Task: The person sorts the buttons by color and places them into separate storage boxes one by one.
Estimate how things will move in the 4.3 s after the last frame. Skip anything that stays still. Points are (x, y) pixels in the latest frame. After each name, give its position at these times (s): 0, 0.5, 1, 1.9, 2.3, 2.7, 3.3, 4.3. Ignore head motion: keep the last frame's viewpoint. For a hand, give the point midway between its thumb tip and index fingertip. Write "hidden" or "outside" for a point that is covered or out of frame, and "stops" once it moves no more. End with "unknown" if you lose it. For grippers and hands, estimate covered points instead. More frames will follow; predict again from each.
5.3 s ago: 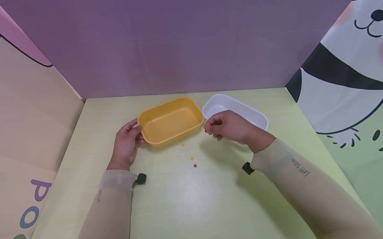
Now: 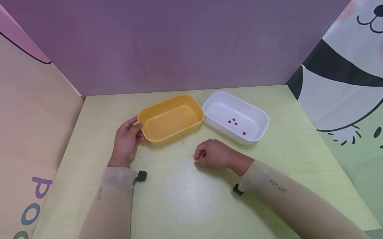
small red button: hidden hidden hidden hidden hidden (198, 160) (203, 150) hidden
right hand: (204, 161) (205, 162) (205, 163) (206, 161) (207, 159) (207, 158) (212, 148) unknown

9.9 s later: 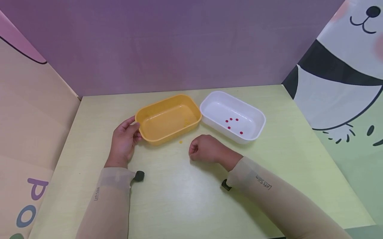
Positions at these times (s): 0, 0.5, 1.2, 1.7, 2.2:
small yellow button: hidden hidden (191, 154) (190, 130) hidden
right hand: (200, 155) (201, 153) (201, 151) (200, 131) unknown

